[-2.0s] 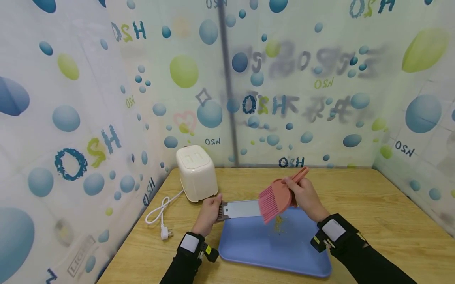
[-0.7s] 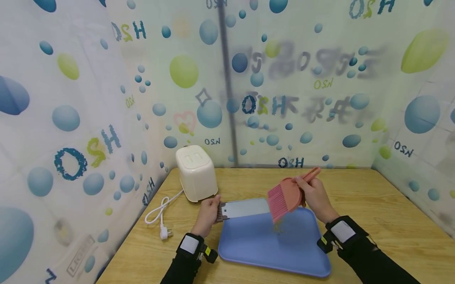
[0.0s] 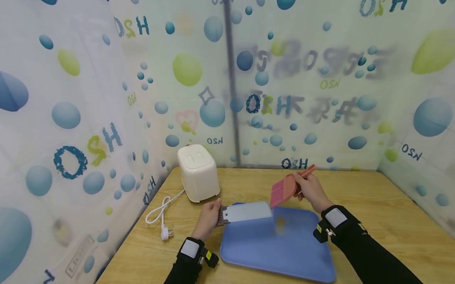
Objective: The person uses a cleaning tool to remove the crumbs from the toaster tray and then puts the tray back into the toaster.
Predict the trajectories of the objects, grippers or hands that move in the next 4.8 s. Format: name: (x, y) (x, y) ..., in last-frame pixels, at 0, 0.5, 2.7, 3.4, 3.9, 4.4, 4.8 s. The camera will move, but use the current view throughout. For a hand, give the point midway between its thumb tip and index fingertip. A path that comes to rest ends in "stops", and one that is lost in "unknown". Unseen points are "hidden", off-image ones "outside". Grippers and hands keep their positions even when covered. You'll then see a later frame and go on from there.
pink cleaning brush: (287, 188) (273, 184) (273, 193) stops
metal crumb tray: (245, 212) (247, 212) (243, 209) (239, 191) (244, 182) (247, 179) (239, 182)
left hand: (228, 203) (228, 203) (225, 202) (225, 192) (235, 188) (242, 186) (241, 194)
right hand: (298, 174) (283, 174) unknown

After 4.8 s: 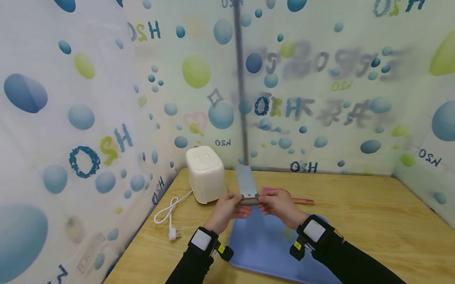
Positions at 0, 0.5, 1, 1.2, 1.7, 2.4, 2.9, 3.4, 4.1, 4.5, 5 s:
metal crumb tray: (247, 185) (240, 190) (239, 202) (237, 207) (234, 215) (225, 214) (223, 212) (221, 210) stops
left hand: (249, 197) (226, 186) (202, 159) (204, 160) (209, 164) stops
right hand: (263, 198) (259, 202) (259, 212) (257, 216) (255, 223) (245, 219) (242, 215) (238, 213) (235, 218) (234, 214) (233, 221)

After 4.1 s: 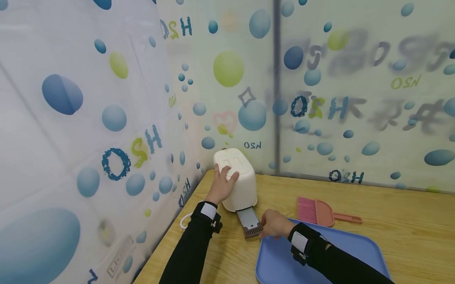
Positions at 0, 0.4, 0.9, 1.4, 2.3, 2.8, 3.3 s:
metal crumb tray: (250, 221) (249, 221) (248, 221) (247, 221) (245, 213) stops
left hand: (239, 171) (240, 171) (239, 171) (238, 190) (237, 208) stops
right hand: (267, 231) (265, 226) (263, 234) (263, 232) (260, 217) (258, 212) (261, 205)

